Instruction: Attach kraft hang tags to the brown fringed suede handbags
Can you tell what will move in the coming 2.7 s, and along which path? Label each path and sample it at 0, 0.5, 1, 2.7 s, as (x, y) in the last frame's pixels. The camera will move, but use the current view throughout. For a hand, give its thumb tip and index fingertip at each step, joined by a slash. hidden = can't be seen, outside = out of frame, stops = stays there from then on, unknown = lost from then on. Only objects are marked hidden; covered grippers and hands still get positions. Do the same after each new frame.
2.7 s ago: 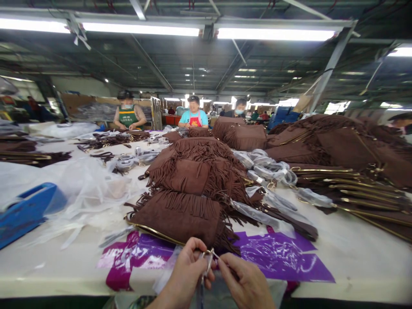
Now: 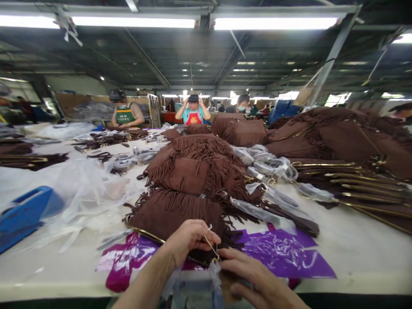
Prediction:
brown fringed suede handbag: (175, 218) (175, 218) (175, 218) (111, 226)
kraft hang tag with string: (227, 285) (225, 246) hidden hidden
left hand: (210, 235)/(207, 235) (214, 239)/(212, 238) (213, 239)/(220, 246) (93, 235)/(105, 221)
right hand: (234, 293)/(218, 271) (233, 250)/(229, 260) (218, 251)/(216, 253) (135, 230)/(132, 237)

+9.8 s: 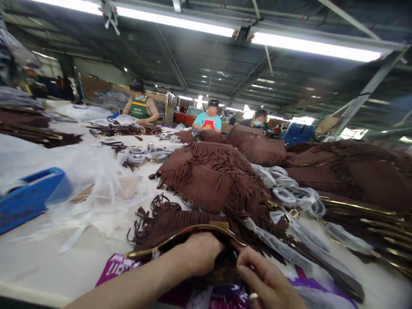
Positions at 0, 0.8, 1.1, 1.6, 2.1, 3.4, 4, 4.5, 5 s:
brown fringed suede handbag: (190, 233) (189, 234) (187, 235) (185, 235) (183, 233) (175, 237) stops
kraft hang tag with string: (219, 226) (219, 226) (219, 226) (219, 226) (219, 226) hidden (234, 234) (237, 234) (237, 234)
left hand: (211, 255)/(220, 257) (223, 248)/(231, 240) (218, 243)/(226, 242) (219, 244)/(230, 246) (220, 248)/(227, 246) (233, 229)/(225, 233) (234, 233)/(229, 235) (235, 234)/(228, 231) (233, 233)/(226, 232)
right hand: (235, 265)/(243, 275) (227, 261)/(224, 274) (236, 253)/(231, 262) (236, 250)/(230, 258) (232, 248)/(227, 257) (243, 215)/(232, 214) (239, 232)/(233, 238) (240, 237)/(231, 243) (236, 235)/(229, 241)

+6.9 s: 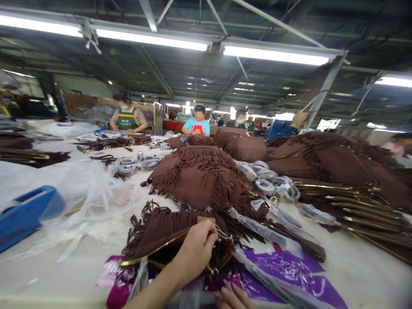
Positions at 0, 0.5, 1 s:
brown fringed suede handbag: (175, 238) (187, 242) (188, 239)
kraft hang tag with string: (206, 221) (208, 230) (208, 230)
left hand: (214, 234)/(214, 243) (166, 243)/(170, 250) (175, 237)/(184, 238)

